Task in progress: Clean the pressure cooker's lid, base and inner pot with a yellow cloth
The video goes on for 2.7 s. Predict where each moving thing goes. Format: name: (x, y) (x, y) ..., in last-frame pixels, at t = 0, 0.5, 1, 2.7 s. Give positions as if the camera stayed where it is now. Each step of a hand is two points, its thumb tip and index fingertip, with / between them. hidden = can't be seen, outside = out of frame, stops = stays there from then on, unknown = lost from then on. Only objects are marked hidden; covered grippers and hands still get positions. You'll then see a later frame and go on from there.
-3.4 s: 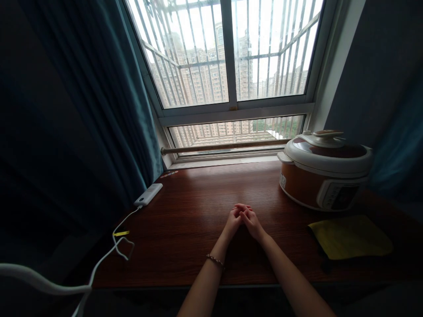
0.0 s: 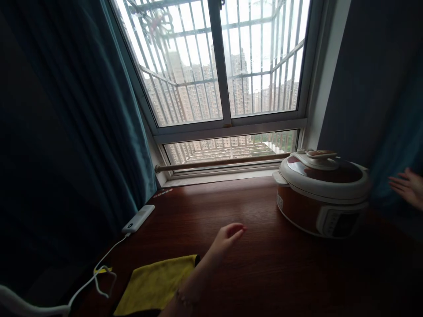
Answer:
brown and white pressure cooker: (322, 195) (321, 194) (303, 195) (163, 207)
left hand: (243, 229)/(244, 224) (266, 173)/(272, 177) (245, 170)/(250, 173) (107, 214)/(111, 210)
right hand: (402, 169)/(388, 174) (383, 162)/(368, 169) (375, 166)/(363, 167) (210, 194)/(208, 197)

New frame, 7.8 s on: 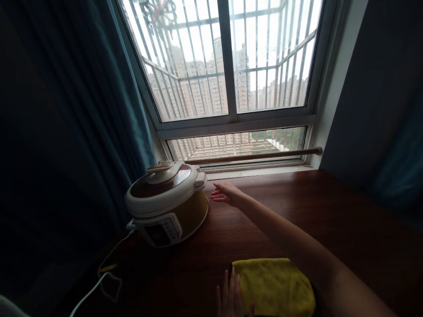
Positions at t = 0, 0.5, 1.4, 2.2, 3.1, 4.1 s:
brown and white pressure cooker: (168, 203) (168, 204) (200, 200) (248, 195) stops
yellow cloth: (271, 287) (271, 287) (271, 287) (271, 287) (273, 264) (293, 167)
left hand: (244, 296)/(236, 275) (111, 213)/(121, 211) (145, 190)/(161, 186) (208, 185)/(218, 181) (254, 288)/(257, 269) (254, 290)/(254, 274)
right hand: (213, 183)/(213, 188) (197, 177)/(200, 180) (231, 175)/(231, 178) (285, 166)/(285, 170) (277, 273)/(267, 261) (285, 168)/(282, 166)

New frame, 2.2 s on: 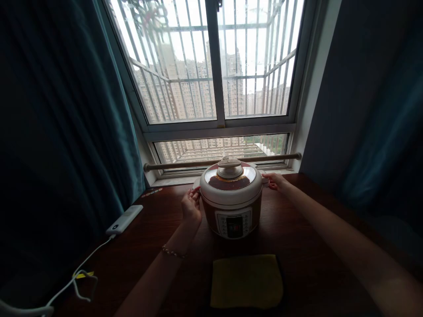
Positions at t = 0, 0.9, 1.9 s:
yellow cloth: (246, 281) (247, 260) (266, 173)
left hand: (191, 189)/(201, 185) (231, 284)/(235, 266) (232, 285)/(232, 271)
right hand: (264, 171)/(264, 175) (253, 269)/(245, 258) (263, 173)/(262, 171)

